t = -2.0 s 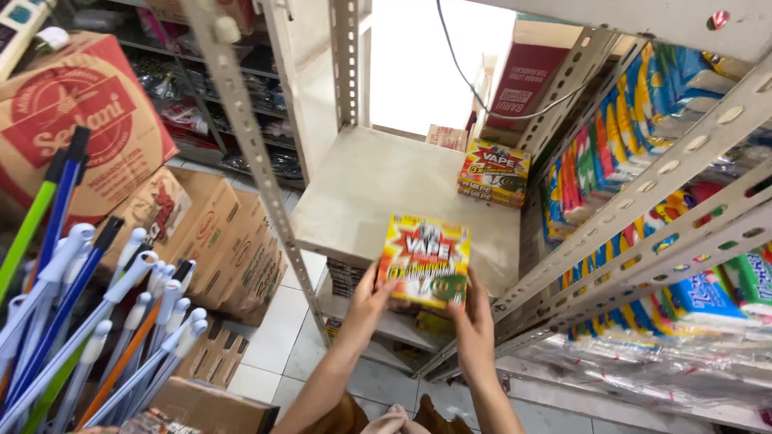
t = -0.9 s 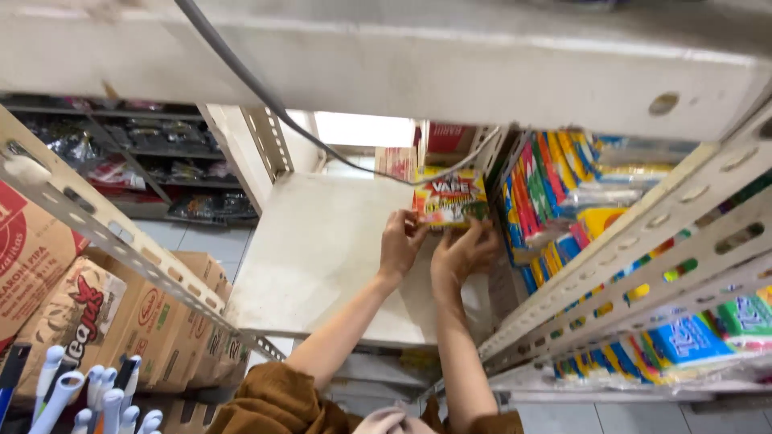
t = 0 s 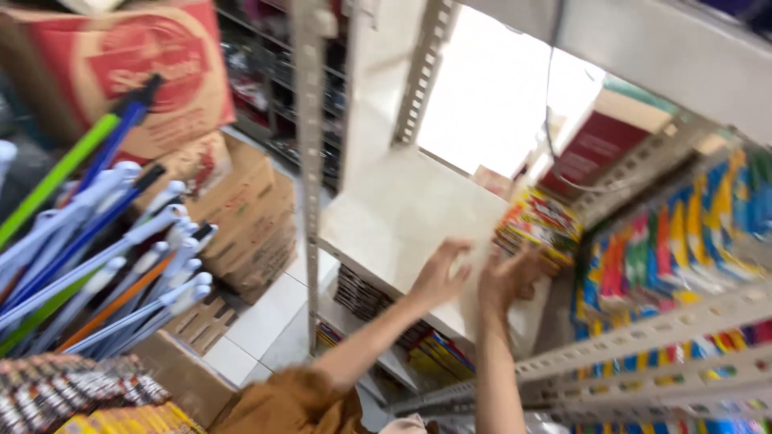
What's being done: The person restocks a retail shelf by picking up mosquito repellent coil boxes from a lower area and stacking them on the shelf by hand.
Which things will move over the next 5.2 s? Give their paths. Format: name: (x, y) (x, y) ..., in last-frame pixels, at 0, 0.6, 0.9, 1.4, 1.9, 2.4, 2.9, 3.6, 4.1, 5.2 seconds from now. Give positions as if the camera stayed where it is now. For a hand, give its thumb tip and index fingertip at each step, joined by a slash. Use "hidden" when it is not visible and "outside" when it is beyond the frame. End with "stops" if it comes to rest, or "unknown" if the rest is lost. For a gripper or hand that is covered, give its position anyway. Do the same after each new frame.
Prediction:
yellow VAPE mosquito coil box: hidden outside outside outside outside (349, 354) (511, 271) (604, 219) (605, 213) hidden
left hand: (468, 268)/(469, 244) outside outside outside outside (326, 388)/(314, 344) (472, 288)/(465, 254) (564, 225)/(563, 206) (567, 229)/(571, 200) outside
right hand: (494, 242)/(531, 235) (125, 427)/(115, 408) outside outside outside (348, 369)/(354, 322) (517, 310)/(541, 291) (603, 251)/(630, 245) (590, 250)/(618, 245) (217, 395)/(203, 385)

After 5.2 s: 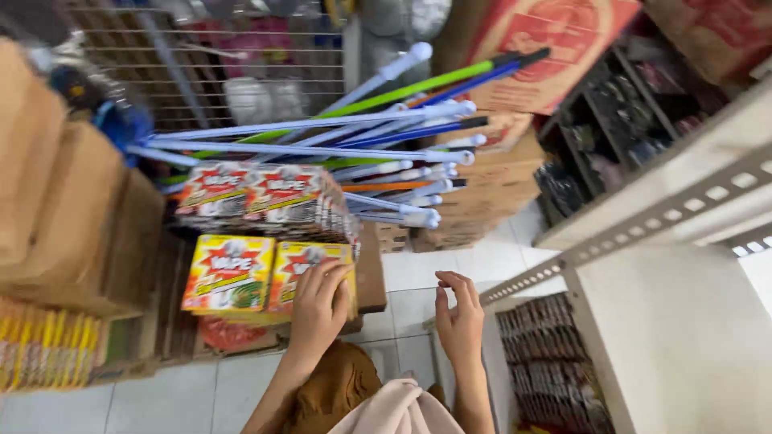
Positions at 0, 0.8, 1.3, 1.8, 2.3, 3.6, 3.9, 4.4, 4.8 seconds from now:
yellow VAPE mosquito coil box: (311, 276) (354, 288) (363, 335) (493, 377) outside outside outside outside outside
left hand: (343, 283)/(347, 266) (309, 339)/(310, 304) (331, 360)/(345, 317) (454, 388)/(473, 357) outside/(723, 424) outside outside (539, 351)/(552, 339) (310, 292)/(305, 273)
right hand: (442, 288)/(440, 273) (377, 311)/(390, 296) (340, 358)/(367, 330) (464, 409)/(509, 375) outside outside outside outside (425, 296)/(428, 279)

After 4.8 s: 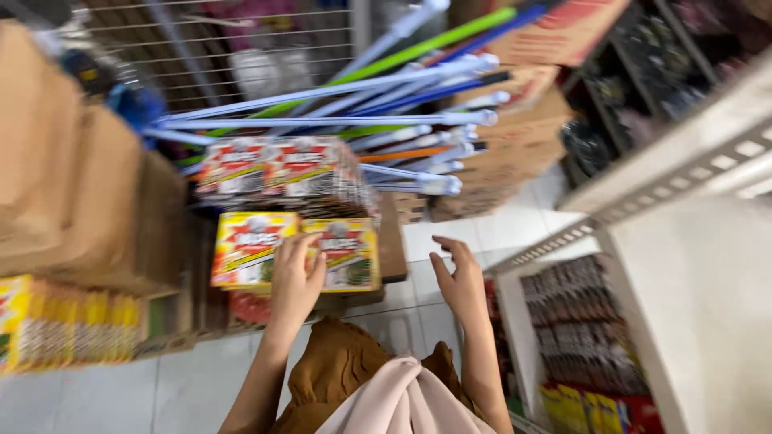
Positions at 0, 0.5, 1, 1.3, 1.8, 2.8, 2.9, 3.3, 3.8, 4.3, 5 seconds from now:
yellow VAPE mosquito coil box: (340, 254) (356, 240) (358, 258) (354, 263) (430, 287) outside outside outside outside outside hidden
left hand: (321, 255)/(315, 236) (343, 301)/(339, 264) (323, 318)/(303, 255) (328, 313)/(325, 265) (400, 335)/(398, 295) outside/(709, 397) outside/(763, 408) outside outside outside (401, 291)/(398, 274)
right hand: (434, 253)/(436, 236) (375, 261)/(394, 255) (391, 288)/(402, 267) (378, 305)/(403, 268) (442, 327)/(464, 285) outside outside outside outside outside (505, 302)/(522, 281)

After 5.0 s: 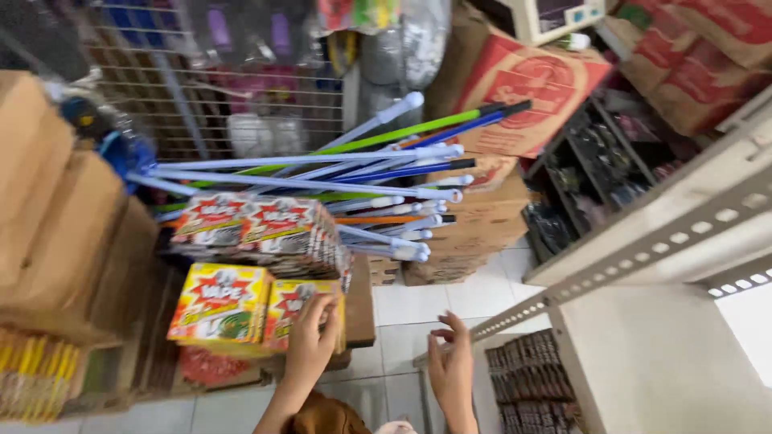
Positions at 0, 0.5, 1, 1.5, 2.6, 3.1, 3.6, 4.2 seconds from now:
yellow VAPE mosquito coil box: (302, 315) (330, 286) (346, 320) (367, 364) outside outside outside outside
left hand: (339, 314)/(340, 299) (307, 341)/(308, 309) (303, 346)/(307, 319) (322, 380)/(336, 339) outside outside outside outside
right hand: (437, 338)/(454, 318) (328, 319)/(343, 297) (347, 348)/(354, 339) (337, 379)/(368, 354) outside outside outside outside

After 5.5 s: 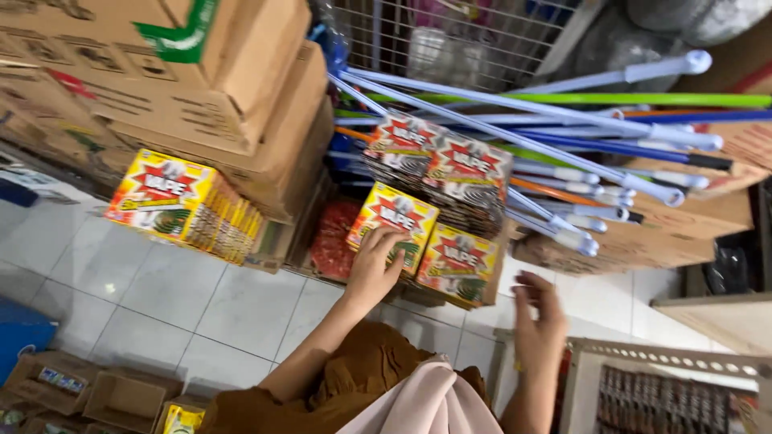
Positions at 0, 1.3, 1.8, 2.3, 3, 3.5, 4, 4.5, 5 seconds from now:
yellow VAPE mosquito coil box: (457, 264) (450, 217) (487, 248) (579, 294) (639, 398) outside outside outside outside
left hand: (405, 252)/(408, 237) (449, 264)/(412, 235) (459, 273)/(449, 244) (511, 307)/(510, 257) (567, 380)/(592, 346) outside outside outside outside
right hand: (519, 288)/(525, 275) (469, 243)/(477, 223) (533, 268)/(515, 250) (506, 293)/(548, 258) (625, 396)/(687, 392) outside outside outside outside

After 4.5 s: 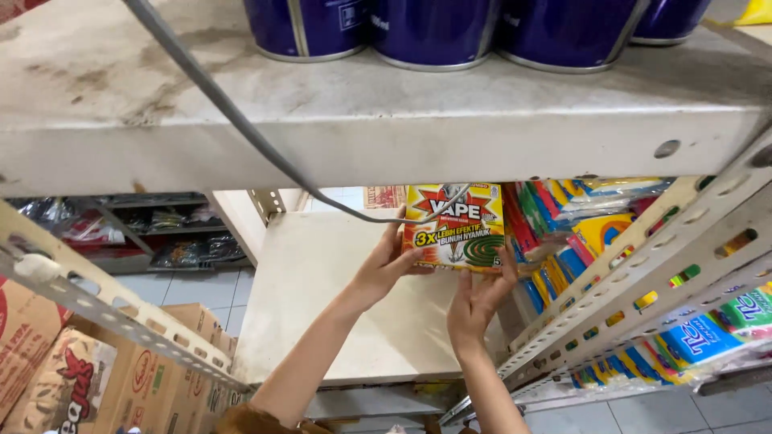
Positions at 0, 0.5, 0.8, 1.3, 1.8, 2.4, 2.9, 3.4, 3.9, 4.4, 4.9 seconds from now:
yellow VAPE mosquito coil box: (454, 225) (475, 188) (482, 178) (472, 192) (460, 170) hidden hidden hidden hidden hidden hidden
left hand: (417, 252)/(402, 208) (445, 231)/(434, 186) (458, 241)/(447, 189) (449, 242)/(440, 188) (364, 330)/(371, 313) outside outside outside outside outside outside
right hand: (465, 266)/(505, 246) (485, 208)/(516, 200) (481, 210)/(505, 205) (462, 222)/(494, 194) (389, 318)/(399, 287) outside outside outside outside outside outside

